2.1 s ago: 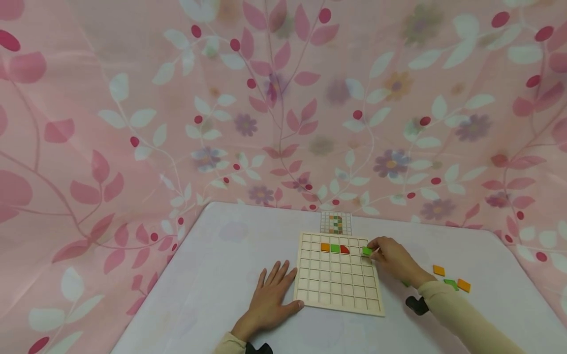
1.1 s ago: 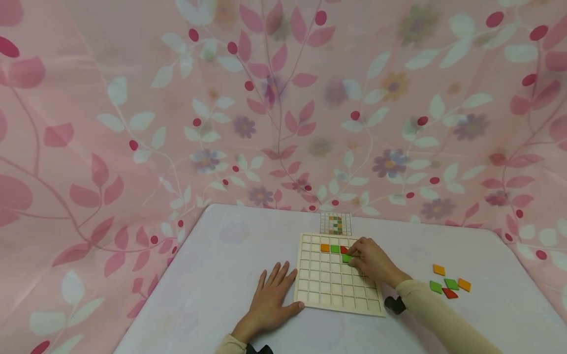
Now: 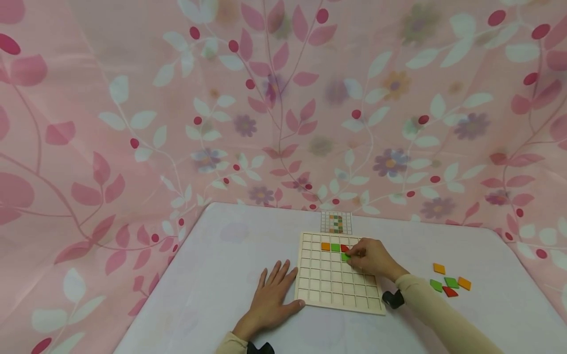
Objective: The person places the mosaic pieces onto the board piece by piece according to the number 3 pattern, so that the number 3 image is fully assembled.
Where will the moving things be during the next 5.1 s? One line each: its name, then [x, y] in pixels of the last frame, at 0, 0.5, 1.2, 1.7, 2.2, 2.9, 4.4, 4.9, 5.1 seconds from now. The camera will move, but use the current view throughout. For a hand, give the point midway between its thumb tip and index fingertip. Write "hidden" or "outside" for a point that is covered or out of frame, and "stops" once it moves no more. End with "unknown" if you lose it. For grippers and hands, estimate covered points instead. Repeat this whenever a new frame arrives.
orange square tile: [439, 268] [439, 268] [439, 268] [439, 268] [439, 268] [439, 268] [422, 265] [402, 261] [395, 261]
right hand: [347, 260] [346, 259] [362, 256] [410, 260] [436, 267] [447, 282] [424, 269] [405, 266] [398, 265]

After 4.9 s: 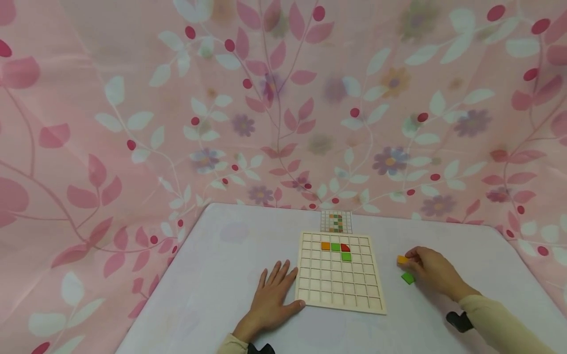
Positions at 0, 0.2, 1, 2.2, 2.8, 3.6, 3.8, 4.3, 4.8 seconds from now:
orange square tile: [402, 260] [395, 260] [362, 263] [347, 266] stops
right hand: [406, 265] [399, 264] [363, 266] [347, 270] [347, 271] [351, 265] [360, 264] [401, 272] [408, 278]

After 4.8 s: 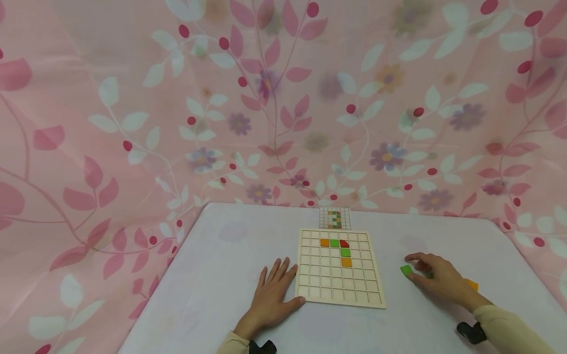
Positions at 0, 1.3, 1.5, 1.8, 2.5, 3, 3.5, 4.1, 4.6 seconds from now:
green square tile: [407, 270] [401, 268] [400, 269] [395, 267] [375, 259] [358, 259] [347, 257] [338, 261] [335, 261]
right hand: [407, 272] [404, 272] [402, 272] [397, 271] [377, 265] [359, 265] [349, 262] [338, 264] [336, 265]

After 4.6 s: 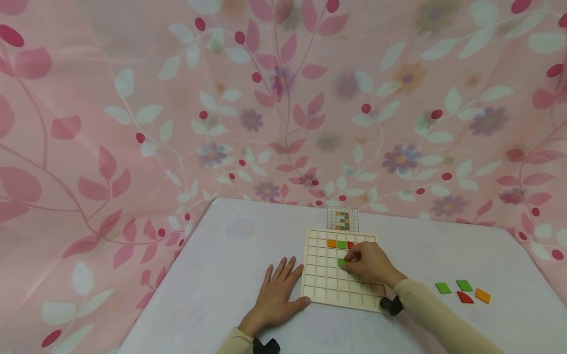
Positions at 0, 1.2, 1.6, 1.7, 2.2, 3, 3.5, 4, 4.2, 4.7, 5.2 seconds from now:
green square tile: [443, 288] [443, 288] hidden hidden hidden [442, 287] [439, 287] [436, 286] [435, 287] [430, 284] [401, 278]
right hand: [343, 267] [352, 263] [384, 266] [398, 268] [434, 280] [439, 291] [441, 291] [436, 292] [436, 292] [433, 289] [403, 282]

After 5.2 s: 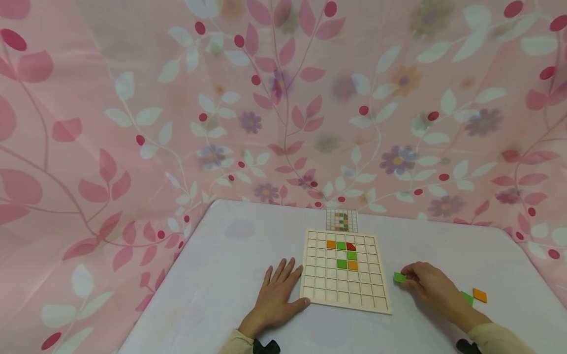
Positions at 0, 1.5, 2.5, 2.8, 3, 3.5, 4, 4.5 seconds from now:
green square tile: [400, 278] [352, 274] stops
right hand: [402, 282] [352, 280] [352, 281] [352, 280] [353, 280] [354, 280] [354, 280] [368, 274]

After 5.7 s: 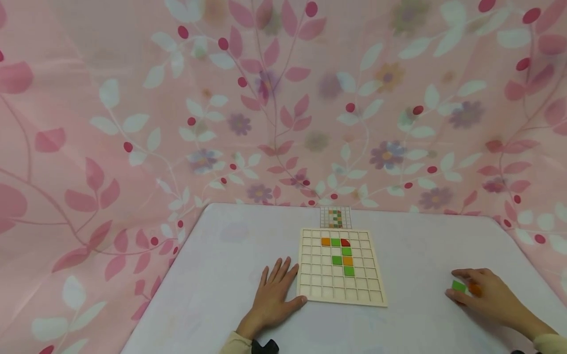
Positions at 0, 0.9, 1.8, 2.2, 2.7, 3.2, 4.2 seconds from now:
green square tile: [459, 287] [455, 284] [452, 286] [443, 282] [421, 282] [412, 284] [410, 279]
red quarter-circle tile: hidden [453, 293] [441, 290] [438, 289] [418, 290] [407, 290] [398, 295]
right hand: [452, 285] [461, 291] [454, 289] [447, 285] [424, 286] [406, 291] [399, 302]

